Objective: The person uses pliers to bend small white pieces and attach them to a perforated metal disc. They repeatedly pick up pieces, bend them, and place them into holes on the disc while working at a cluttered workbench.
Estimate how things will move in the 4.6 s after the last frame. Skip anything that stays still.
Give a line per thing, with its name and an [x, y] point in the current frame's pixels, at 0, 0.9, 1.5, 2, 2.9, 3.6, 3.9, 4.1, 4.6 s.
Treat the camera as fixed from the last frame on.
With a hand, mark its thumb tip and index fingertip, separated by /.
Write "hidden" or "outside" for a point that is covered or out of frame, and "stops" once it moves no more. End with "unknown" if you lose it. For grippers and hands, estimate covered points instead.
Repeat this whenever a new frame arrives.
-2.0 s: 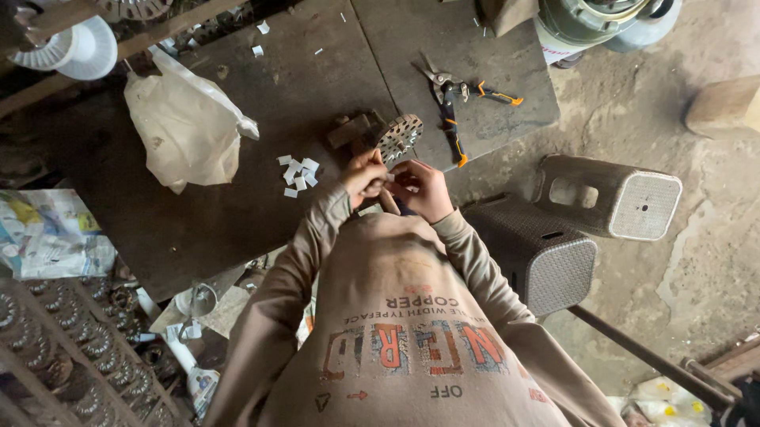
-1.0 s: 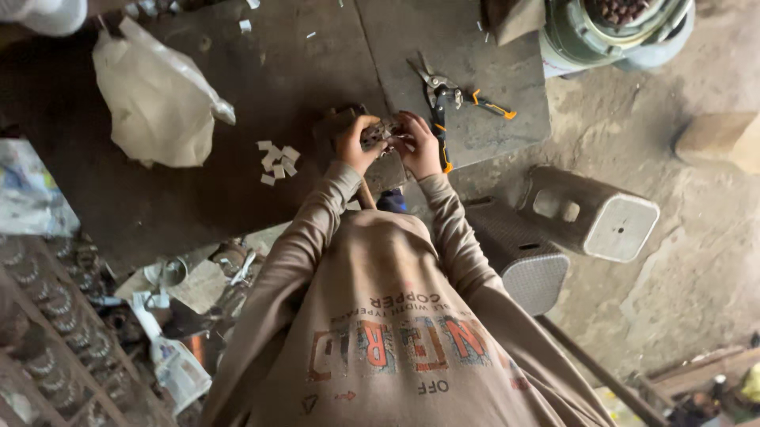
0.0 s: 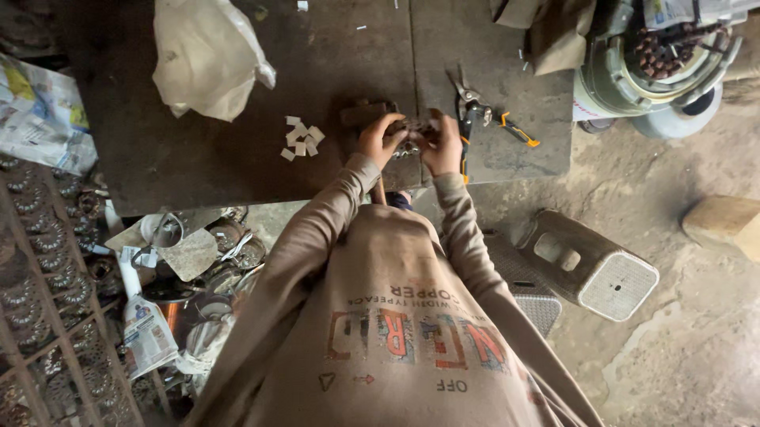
black and orange snips: [473, 111] [485, 135] [457, 169] [493, 213] [433, 174] [442, 187] [437, 182] [432, 181] [429, 185]
small white piece: hidden hidden [368, 123] [377, 126] [406, 138] [410, 161] [408, 166] [416, 165] [404, 160]
left hand: [404, 132]/[400, 115] [296, 185]/[285, 168] [360, 133]/[362, 116] [436, 134]/[442, 123] [394, 149]/[390, 127] [402, 175]/[400, 156] [401, 175]/[398, 161] [401, 171]/[401, 152] [391, 166]/[392, 150]
right hand: [412, 136]/[434, 114] [491, 168]/[492, 185] [435, 213]/[441, 220] [424, 188]/[457, 158] [416, 187]/[454, 157] [428, 192]/[462, 163] [424, 188]/[458, 160] [416, 194]/[455, 157] [413, 192]/[449, 164]

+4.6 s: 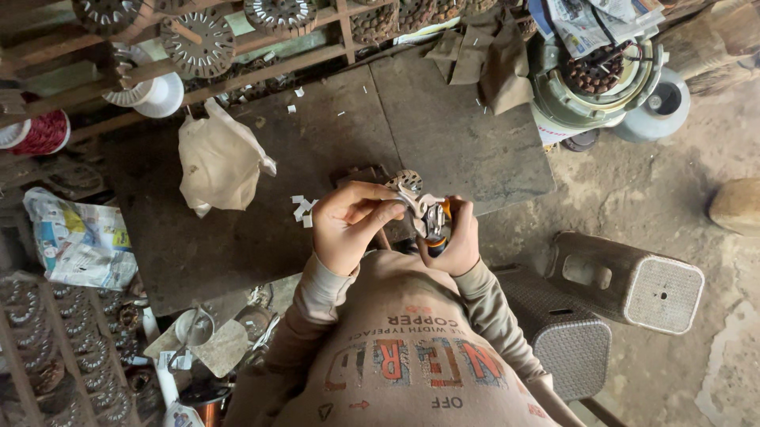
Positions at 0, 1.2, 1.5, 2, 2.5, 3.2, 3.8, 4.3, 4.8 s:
black and orange snips: [432, 219] [445, 171] [445, 171] [445, 171] [445, 171] [445, 171] [445, 171] [446, 179] [450, 184]
perforated metal disc: [406, 186] [406, 186] [406, 186] [406, 186] [393, 188] [390, 190] [385, 191] [389, 196] [389, 196]
small white piece: [404, 199] [395, 220] [395, 222] [381, 234] hidden hidden hidden hidden hidden
left hand: [393, 207]/[391, 194] [390, 226]/[390, 218] [395, 226]/[391, 226] [380, 232]/[370, 230] [382, 200]/[373, 182] [397, 195]/[384, 187] [390, 194]/[379, 187] [310, 224]/[301, 223] [307, 231]/[297, 229]
right hand: [421, 231]/[445, 199] [403, 224]/[402, 219] [402, 222]/[400, 218] [381, 244]/[383, 229] [389, 191]/[392, 188] [401, 187]/[395, 166] [391, 189]/[392, 172] [433, 202]/[455, 197] [446, 209]/[459, 205]

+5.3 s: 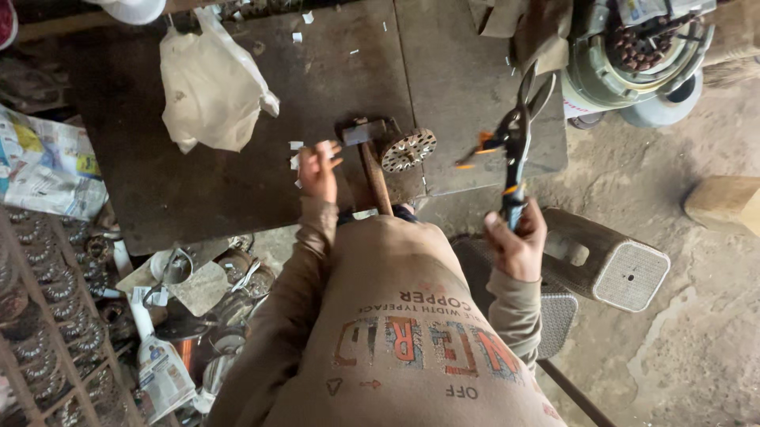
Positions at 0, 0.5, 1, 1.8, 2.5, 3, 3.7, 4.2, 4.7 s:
black and orange snips: [513, 136] [537, 175] [616, 198] [679, 233] [465, 203] [466, 200] [465, 202] [485, 126] [485, 126]
small white piece: [325, 148] [382, 154] [496, 166] [501, 180] [429, 135] [431, 148] [435, 156] [406, 167] [414, 184]
left hand: [322, 146]/[326, 147] [449, 142]/[451, 144] [483, 162]/[481, 160] [495, 175]/[485, 179] [428, 148]/[425, 122] [429, 161]/[428, 138] [432, 171]/[430, 150] [399, 171]/[399, 161] [407, 191]/[407, 182]
right hand: [491, 214]/[507, 214] [434, 212]/[471, 156] [485, 208]/[521, 144] [510, 217]/[560, 176] [452, 229]/[486, 193] [456, 223]/[486, 190] [453, 221]/[472, 191] [466, 159]/[511, 131] [422, 193]/[420, 185]

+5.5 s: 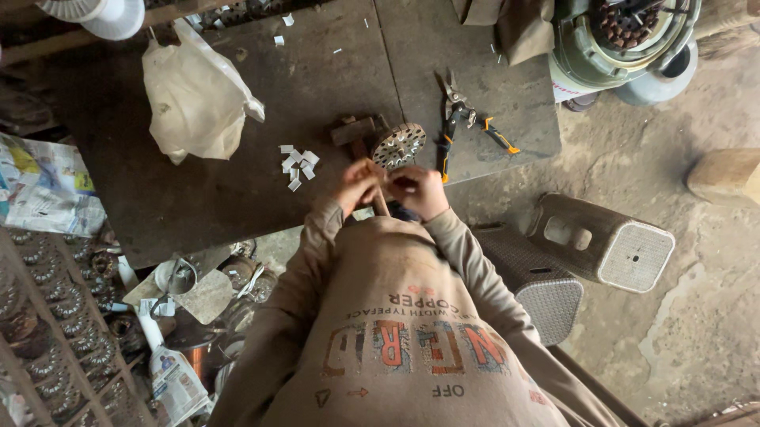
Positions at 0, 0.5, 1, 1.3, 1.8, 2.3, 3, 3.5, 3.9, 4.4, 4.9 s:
black and orange snips: [460, 113] [460, 113] [460, 113] [460, 113] [460, 113] [449, 115] [423, 122] [441, 127] [472, 175] [398, 161] [393, 166]
perforated metal disc: [399, 145] [398, 137] [397, 135] [392, 139] [388, 151] [365, 138] stops
small white piece: hidden hidden hidden hidden hidden [283, 172] hidden hidden [345, 96] [354, 95] [356, 100]
left hand: [377, 178]/[377, 176] [380, 148]/[378, 134] [387, 151]/[377, 137] [386, 147]/[372, 135] [380, 147]/[367, 137] [288, 182]/[280, 175] [376, 121]/[384, 116] [389, 129]/[396, 129] [345, 99]/[354, 88] [348, 100]/[355, 72] [348, 115]/[348, 94]
right hand: [393, 186]/[393, 179] [395, 143]/[395, 138] [399, 141]/[403, 115] [391, 139]/[393, 120] [385, 143]/[389, 124] [427, 155]/[446, 141] [430, 219]/[433, 220] [383, 197]/[409, 132] [410, 179]/[437, 148] [392, 200]/[417, 154] [392, 204]/[421, 155]

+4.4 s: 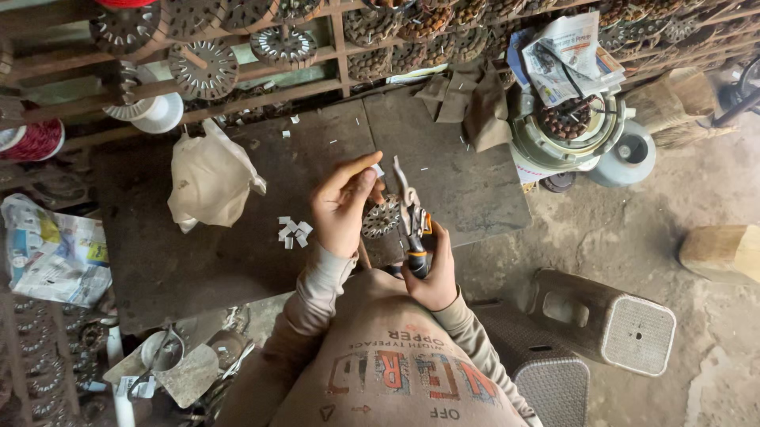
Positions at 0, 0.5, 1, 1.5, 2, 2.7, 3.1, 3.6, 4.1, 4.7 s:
black and orange snips: [414, 221] [410, 225] [415, 230] [418, 222] [442, 202] [438, 192] stops
small white piece: [376, 171] [378, 174] [383, 188] [374, 187] [387, 221] [394, 234] [387, 240] [400, 230] hidden hidden
left hand: [372, 174]/[377, 155] [372, 186]/[372, 171] [376, 195]/[374, 182] [366, 193]/[361, 180] [383, 224]/[382, 217] [393, 241]/[390, 239] [384, 246]/[379, 243] [373, 229]/[361, 213] [369, 215]/[367, 200] [376, 217]/[364, 207]
right hand: [410, 263]/[429, 219] [410, 266]/[433, 219] [415, 262]/[442, 221] [421, 252]/[443, 217] [438, 224]/[457, 198] [404, 236]/[402, 230] [394, 248]/[393, 237] [400, 234]/[405, 226] [382, 215]/[381, 204] [382, 209]/[383, 190]

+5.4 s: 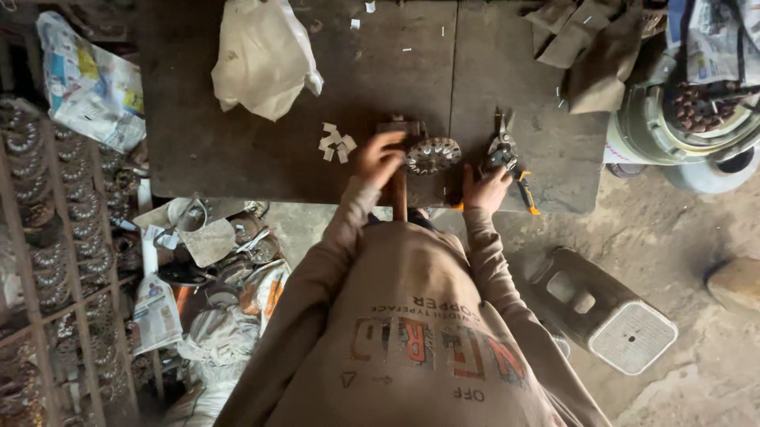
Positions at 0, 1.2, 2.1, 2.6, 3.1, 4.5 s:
black and orange snips: [502, 153] [456, 191] [575, 217] [638, 230] [635, 253] [508, 136]
small white piece: hidden [426, 133] [570, 148] [650, 187] [670, 229] [420, 202]
left hand: [399, 157]/[399, 137] [422, 138]/[417, 131] [562, 159]/[567, 142] [644, 197]/[647, 178] [668, 239]/[672, 219] [414, 206]/[414, 199]
right hand: [469, 167]/[497, 166] [425, 244]/[449, 226] [538, 223]/[559, 210] [589, 245]/[642, 210] [589, 250]/[622, 229] [427, 209]/[425, 204]

